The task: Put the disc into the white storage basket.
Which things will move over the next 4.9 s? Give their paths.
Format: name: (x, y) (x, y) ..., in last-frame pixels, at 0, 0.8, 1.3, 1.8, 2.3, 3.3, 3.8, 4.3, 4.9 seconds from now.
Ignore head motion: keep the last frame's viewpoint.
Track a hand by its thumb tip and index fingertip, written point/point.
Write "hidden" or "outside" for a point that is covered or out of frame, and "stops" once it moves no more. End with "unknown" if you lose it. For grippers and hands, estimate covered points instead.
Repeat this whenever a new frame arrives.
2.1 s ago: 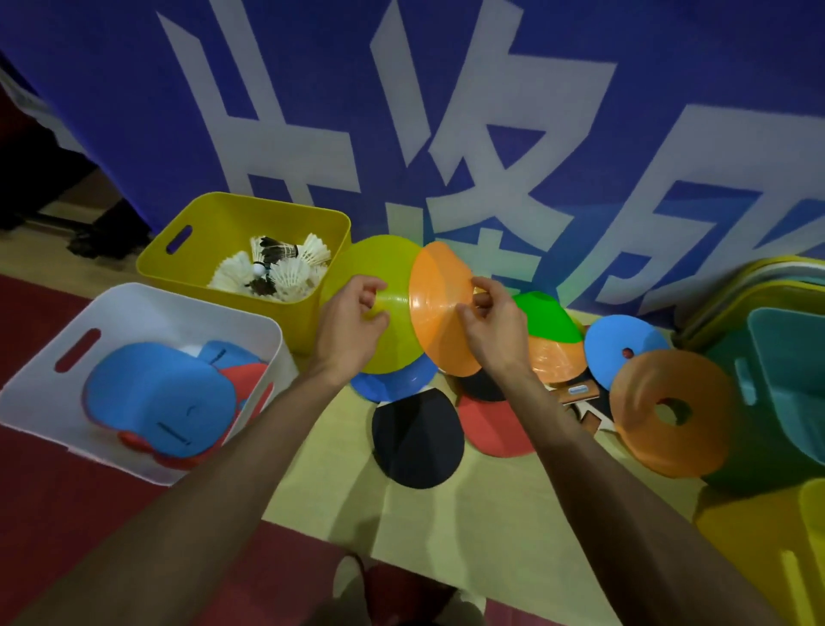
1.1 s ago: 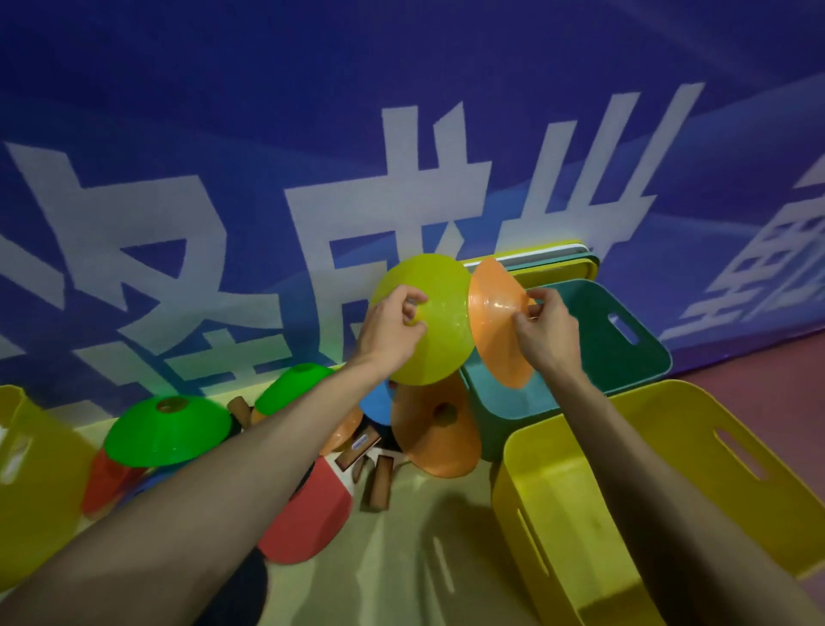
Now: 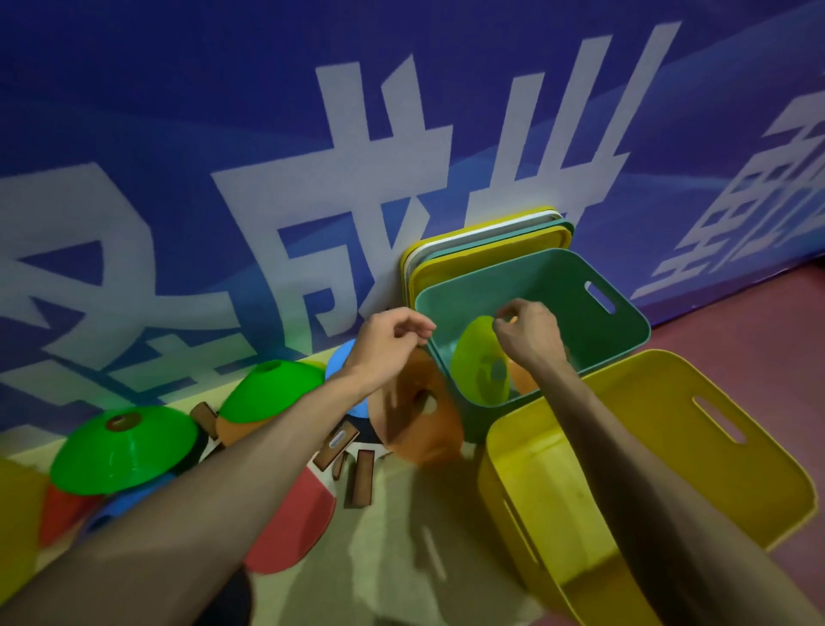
green disc cone: (125, 447) (125, 447) (125, 447) (125, 454) (144, 407) (491, 326) (481, 367) stops
green disc cone: (272, 390) (272, 390) (259, 389) (272, 401) (248, 371) (556, 306) (522, 360) stops
orange disc cone: (240, 428) (240, 428) (240, 428) (240, 428) (240, 428) (240, 428) (240, 428) (240, 428) (274, 406)
left hand: (410, 334)/(435, 330) (167, 483)/(175, 466) (142, 455)/(161, 439) (130, 442)/(136, 417) (123, 405)/(127, 384) (492, 311)/(499, 298) (447, 313)/(463, 301) (328, 351)/(341, 340) (252, 401)/(264, 388)
right hand: (500, 321)/(494, 318) (266, 446)/(272, 427) (253, 399)/(256, 379) (259, 386)/(254, 363) (241, 367)/(232, 341) (580, 294)/(594, 277) (526, 314)/(519, 308) (401, 328)/(395, 319) (333, 364)/(334, 353)

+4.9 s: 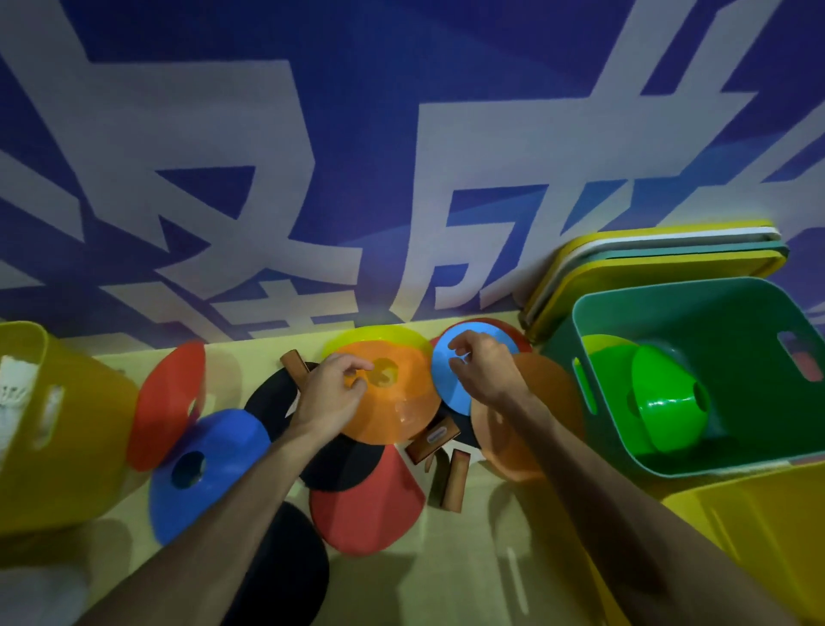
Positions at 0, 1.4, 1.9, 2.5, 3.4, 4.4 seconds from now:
orange disc cone: (383, 388) (400, 366) (551, 333) (679, 365) (689, 404) (689, 404)
orange disc cone: (528, 416) (502, 401) (692, 336) (813, 378) (635, 405) (635, 405)
left hand: (360, 378)/(377, 367) (391, 367)/(394, 345) (563, 343)/(576, 330) (728, 379)/(743, 377) (414, 354)/(434, 346) (199, 427)/(177, 396)
right hand: (453, 356)/(452, 341) (534, 351)/(524, 339) (811, 353)/(797, 339) outside (556, 335)/(541, 324) (345, 392)/(350, 367)

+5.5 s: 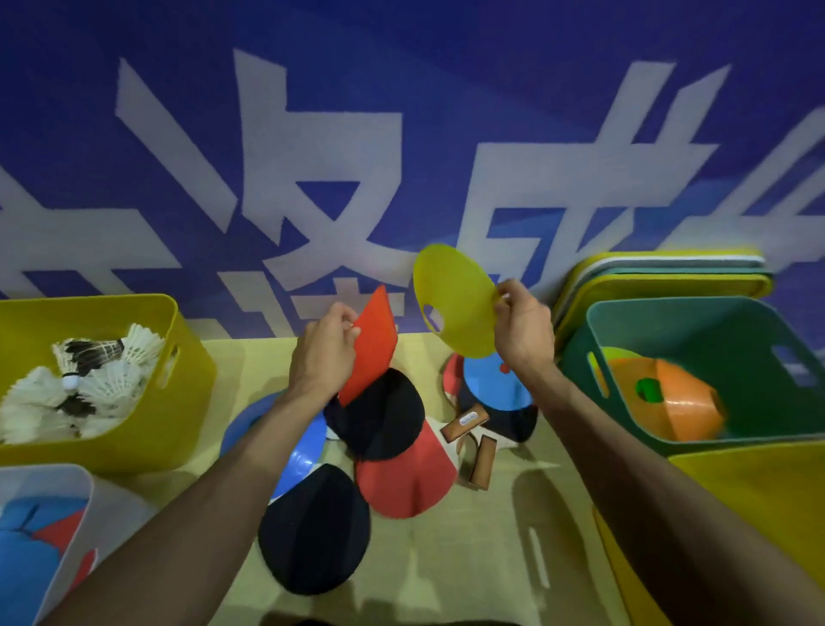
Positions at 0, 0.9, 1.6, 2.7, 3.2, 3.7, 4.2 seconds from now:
red disc cone: (369, 343) (683, 345) (680, 373) (680, 373) (680, 373) (680, 373) hidden
yellow disc cone: (456, 299) outside (649, 386) stops
blue disc cone: (276, 443) (276, 443) (276, 443) (276, 443) (274, 438) (338, 360) (569, 324)
left hand: (355, 324)/(352, 319) (669, 314)/(662, 304) (589, 337)/(609, 327) (280, 398)/(289, 389) (280, 435)/(282, 417) (340, 363)/(344, 345) (572, 322)/(586, 311)
right hand: (507, 302)/(498, 291) outside (707, 373)/(721, 363) (397, 364)/(389, 359) (372, 391)/(368, 396) (448, 340)/(442, 333) (674, 306)/(667, 288)

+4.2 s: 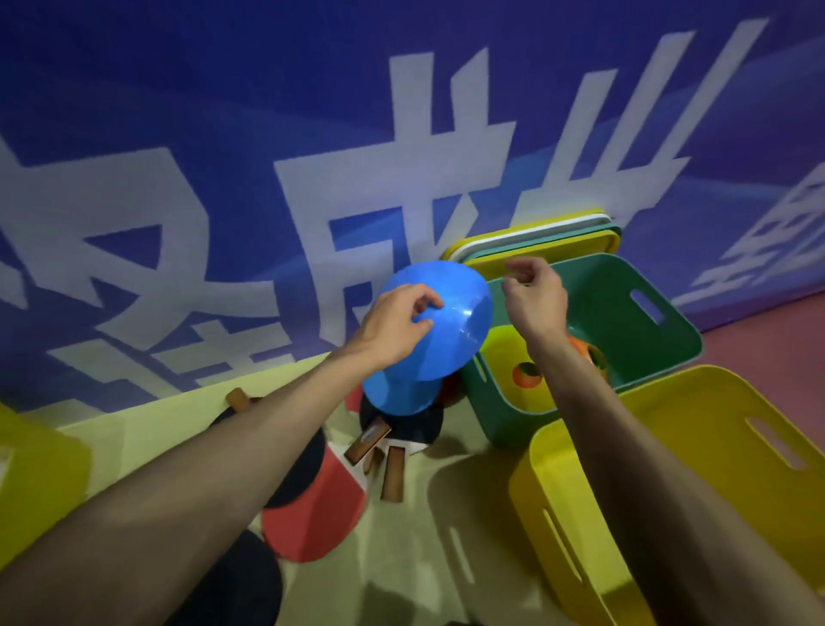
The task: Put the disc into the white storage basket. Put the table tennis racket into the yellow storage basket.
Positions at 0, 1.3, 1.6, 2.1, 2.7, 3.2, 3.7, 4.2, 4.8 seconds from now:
blue disc cone: (434, 319) (526, 367) stops
flat light blue disc: (401, 390) (401, 390) (400, 376) (392, 379) (235, 415) outside outside outside outside
left hand: (427, 320)/(438, 305) (361, 362)/(367, 351) (365, 368)/(361, 357) (349, 367)/(350, 359) (135, 424)/(136, 411) outside outside outside (289, 405)/(303, 390)
right hand: (513, 283)/(507, 266) (411, 334)/(411, 320) (406, 357)/(418, 335) (416, 341)/(416, 333) (246, 366)/(247, 358) outside outside outside (348, 362)/(348, 357)

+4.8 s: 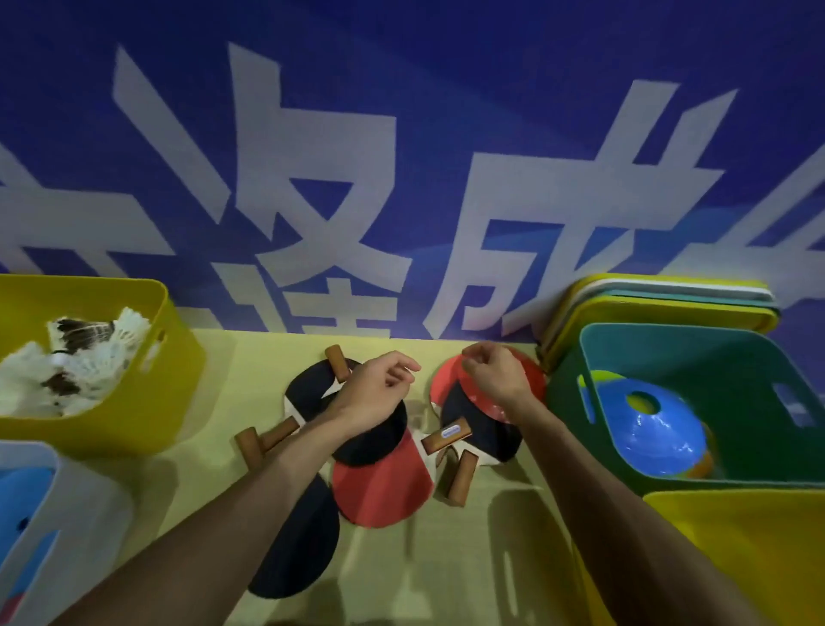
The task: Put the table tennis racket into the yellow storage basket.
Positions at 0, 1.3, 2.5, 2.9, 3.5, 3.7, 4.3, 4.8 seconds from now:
red disc cone: (504, 383) (482, 384) (660, 429) (667, 422) stops
red and black table tennis racket: (482, 425) (482, 425) (482, 425) (482, 425) (482, 425) (482, 425) (484, 412) (470, 400)
left hand: (405, 379)/(422, 370) (443, 370)/(458, 366) (590, 369)/(611, 369) (515, 380)/(531, 375) (415, 445)/(427, 440) (435, 455)/(442, 439) (465, 445)/(457, 425) (443, 421)/(430, 401)
right hand: (465, 358)/(462, 353) (493, 375)/(486, 347) (690, 390)/(684, 374) (585, 375)/(580, 360) (486, 443)/(492, 437) (472, 452)/(477, 467) (448, 464)/(457, 477) (469, 450)/(473, 459)

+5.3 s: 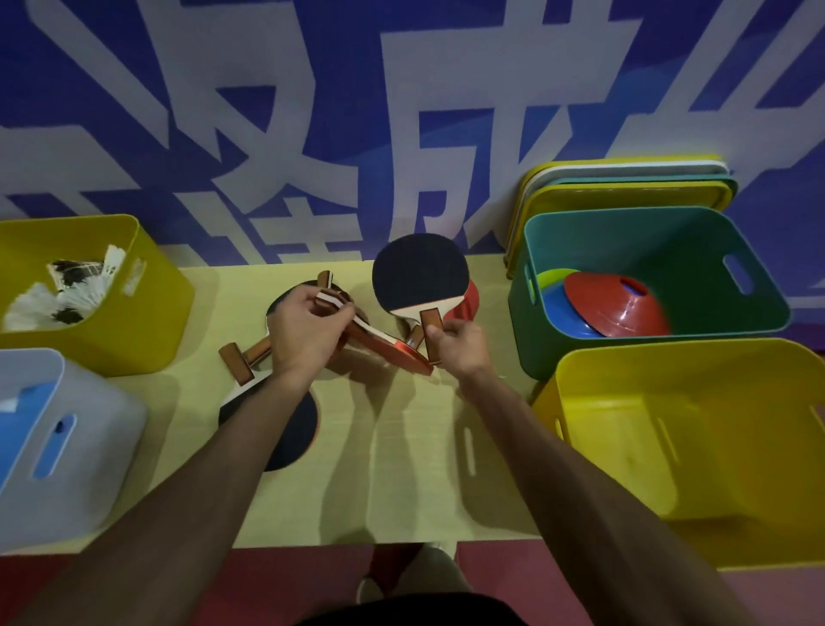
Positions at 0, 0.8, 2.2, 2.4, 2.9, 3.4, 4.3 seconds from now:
red and black table tennis racket: (388, 346) (365, 411) outside outside outside stops
red and black table tennis racket: (420, 275) (424, 264) (725, 386) (732, 389) (712, 437) (672, 447) (694, 476)
left hand: (351, 302)/(332, 291) (286, 399)/(274, 393) (670, 465)/(659, 432) (638, 444)/(627, 409) (610, 397)/(616, 373) (672, 417)/(678, 396) (642, 422)/(661, 411)
right hand: (430, 324)/(431, 335) (470, 332)/(461, 338) outside outside outside/(824, 440) (757, 442)/(767, 454) (706, 447)/(718, 461)

